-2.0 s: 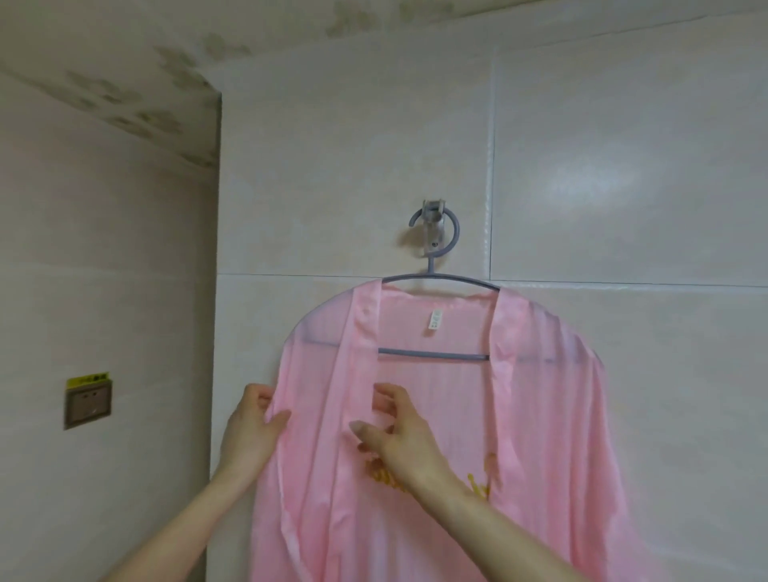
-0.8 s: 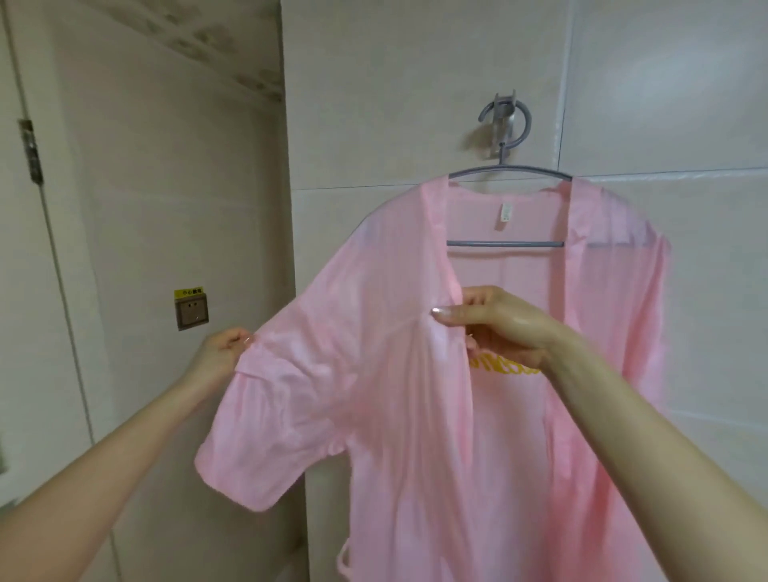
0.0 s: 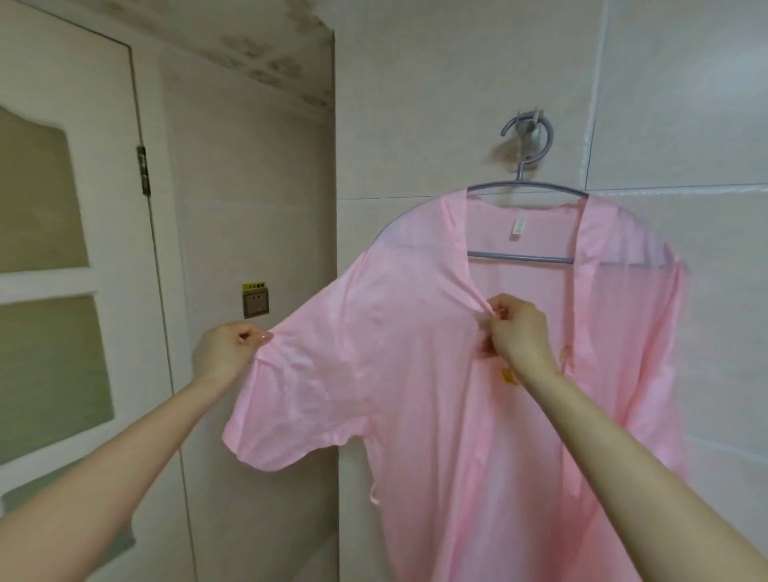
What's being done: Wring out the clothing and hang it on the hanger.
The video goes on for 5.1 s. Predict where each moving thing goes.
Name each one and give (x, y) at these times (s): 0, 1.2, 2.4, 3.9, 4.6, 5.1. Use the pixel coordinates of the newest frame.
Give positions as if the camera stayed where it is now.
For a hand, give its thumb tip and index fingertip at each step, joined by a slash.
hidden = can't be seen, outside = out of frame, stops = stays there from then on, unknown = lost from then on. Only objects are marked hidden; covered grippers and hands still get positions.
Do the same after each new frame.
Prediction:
pink satin robe: (492, 414) (471, 426) (475, 435) (478, 427) (477, 403) (495, 398)
left hand: (267, 335)/(264, 348) (260, 333)/(251, 344) (240, 408)/(227, 391) (198, 361)/(202, 366) (268, 355)/(227, 343) (383, 290)/(373, 276)
right hand: (482, 321)/(477, 322) (420, 340)/(433, 348) (386, 354)/(396, 365) (413, 366)/(407, 356) (463, 346)/(473, 338) (471, 362)/(498, 364)

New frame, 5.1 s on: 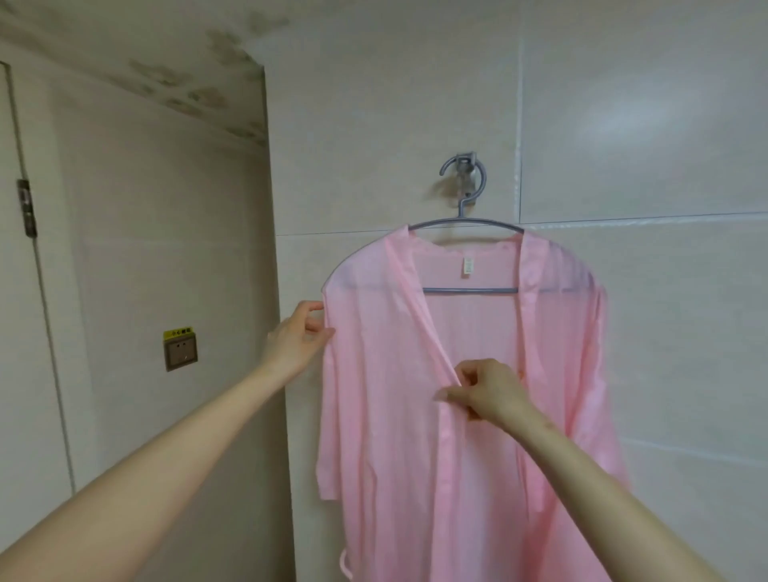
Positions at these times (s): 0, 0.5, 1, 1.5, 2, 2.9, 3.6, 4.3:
pink satin robe: (462, 432) (447, 452) (447, 458) (467, 454) (478, 459) (486, 463) (478, 464) (472, 446)
left hand: (335, 330)/(321, 314) (289, 340)/(291, 345) (297, 368)/(271, 337) (489, 386)/(479, 380) (472, 409)/(468, 402) (506, 441)/(492, 438) (464, 436)/(462, 436) outside
right hand: (434, 398)/(462, 397) (436, 413)/(444, 413) (432, 431)/(438, 437) (534, 388)/(541, 393) (602, 431)/(662, 396) (660, 457)/(683, 463) (654, 472)/(658, 471) outside

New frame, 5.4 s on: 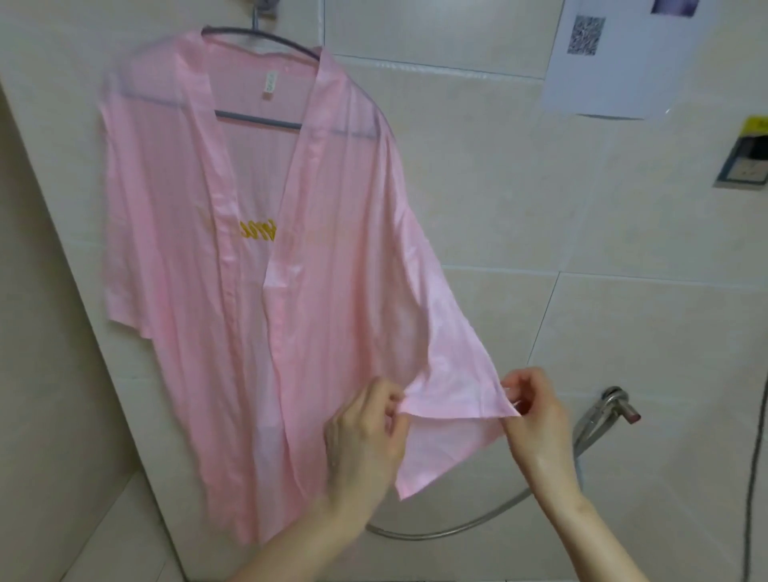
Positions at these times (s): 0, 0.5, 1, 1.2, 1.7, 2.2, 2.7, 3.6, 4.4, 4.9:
pink satin robe: (276, 288) (302, 302) (314, 309) (307, 309) (318, 311) (306, 304) (310, 310) (325, 315) (295, 308) (278, 303)
left hand: (403, 417)/(405, 410) (438, 395)/(438, 394) (507, 447)/(515, 422) (329, 341)/(317, 321) (323, 341)/(322, 336) (263, 327)/(257, 332) (250, 316)/(236, 320) (250, 330)/(237, 336) (268, 385)/(275, 365) (201, 418)/(194, 424)
right hand: (476, 401)/(490, 394) (527, 398)/(531, 395) (516, 437)/(487, 401) (517, 407)/(510, 401) (538, 369)/(523, 364) (528, 355)/(525, 356) (506, 362)/(506, 360) (514, 350)/(505, 356) (474, 347)/(478, 321) (360, 421)/(350, 411)

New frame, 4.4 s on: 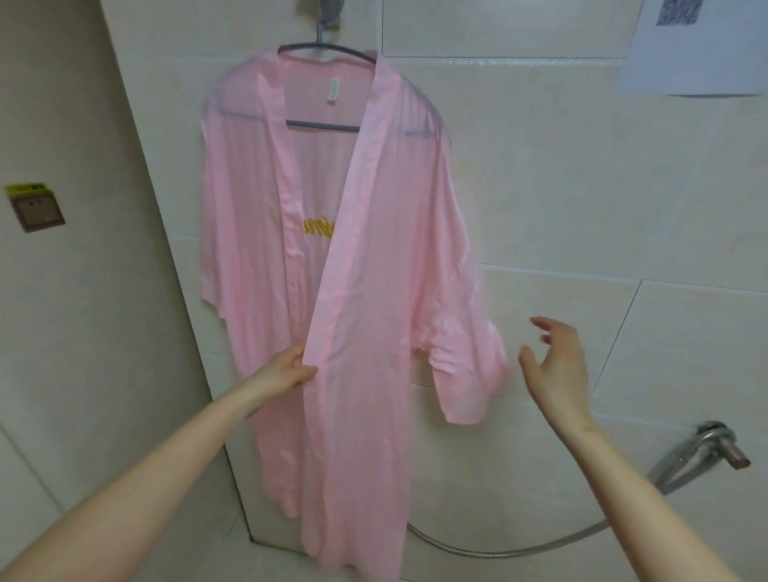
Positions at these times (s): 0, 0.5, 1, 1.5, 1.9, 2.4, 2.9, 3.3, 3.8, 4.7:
pink satin robe: (342, 300) (329, 294) (337, 294) (333, 284) (338, 291) (333, 282) (323, 271) (329, 283) (316, 278) (326, 294)
left hand: (316, 370)/(324, 353) (260, 393)/(255, 398) (298, 404)/(281, 409) (304, 434)/(295, 434) (294, 425)/(278, 426) (241, 340)/(219, 332) (233, 313)/(229, 323) (222, 324)/(216, 323) (97, 337)/(106, 339) (271, 362)/(273, 359)
right hand: (525, 354)/(533, 326) (402, 416)/(394, 406) (405, 395)/(407, 372) (389, 384)/(384, 363) (441, 367)/(449, 373) (349, 345)/(336, 334) (270, 330)/(290, 335) (302, 348)/(308, 353) (286, 374)/(296, 372) (322, 358)/(326, 366)

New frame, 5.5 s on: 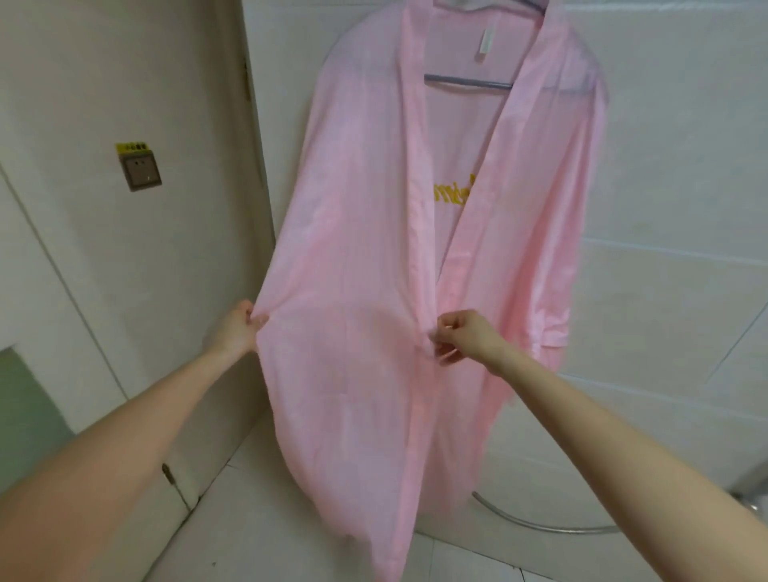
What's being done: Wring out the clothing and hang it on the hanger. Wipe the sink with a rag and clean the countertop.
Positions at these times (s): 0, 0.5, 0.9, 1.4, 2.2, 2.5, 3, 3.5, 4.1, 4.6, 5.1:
pink satin robe: (420, 270) (415, 263) (419, 267) (436, 260) hidden hidden hidden hidden hidden hidden hidden
left hand: (260, 317)/(253, 320) (267, 365)/(266, 351) (256, 371)/(258, 363) (314, 338)/(310, 333) unknown
right hand: (434, 334)/(442, 345) (427, 355)/(433, 361) (431, 362)/(440, 366) (452, 344)/(440, 338) outside unknown

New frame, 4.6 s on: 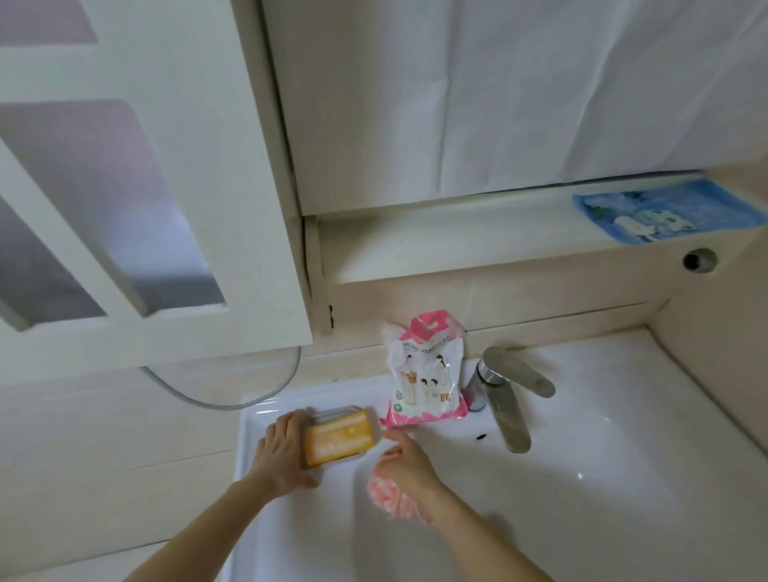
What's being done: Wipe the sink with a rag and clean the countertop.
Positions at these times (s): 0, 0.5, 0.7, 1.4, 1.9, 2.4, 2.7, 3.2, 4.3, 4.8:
pink striped rag: (392, 494) (368, 496) (383, 486) (439, 419) (440, 414) (459, 517) outside (520, 549) (460, 537) (457, 510)
gray soap dish with yellow soap: (338, 437) (340, 442) (346, 439) (423, 365) (413, 374) (393, 396) (390, 417) (354, 450) (269, 505) (240, 514)
pink and white detergent pouch: (426, 370) (426, 370) (426, 370) (422, 337) (412, 345) (393, 438) (382, 468) (355, 506) (291, 560) (274, 566)
left hand: (323, 480)/(307, 409) (332, 485)/(318, 422) (339, 481)/(324, 422) (366, 332)/(406, 344) (384, 356)/(400, 366) (356, 380)/(355, 409) (346, 405)/(343, 438) (303, 449)/(315, 477) (203, 537)/(231, 549) (180, 550)/(201, 568)
right hand: (378, 473)/(375, 438) (356, 473)/(360, 412) (373, 451)/(383, 412) (454, 378)/(443, 371) (453, 368)/(431, 375) (449, 475)/(450, 498) (495, 538)/(491, 519) outside/(516, 578) (465, 578)/(458, 550) (441, 510)/(446, 491)

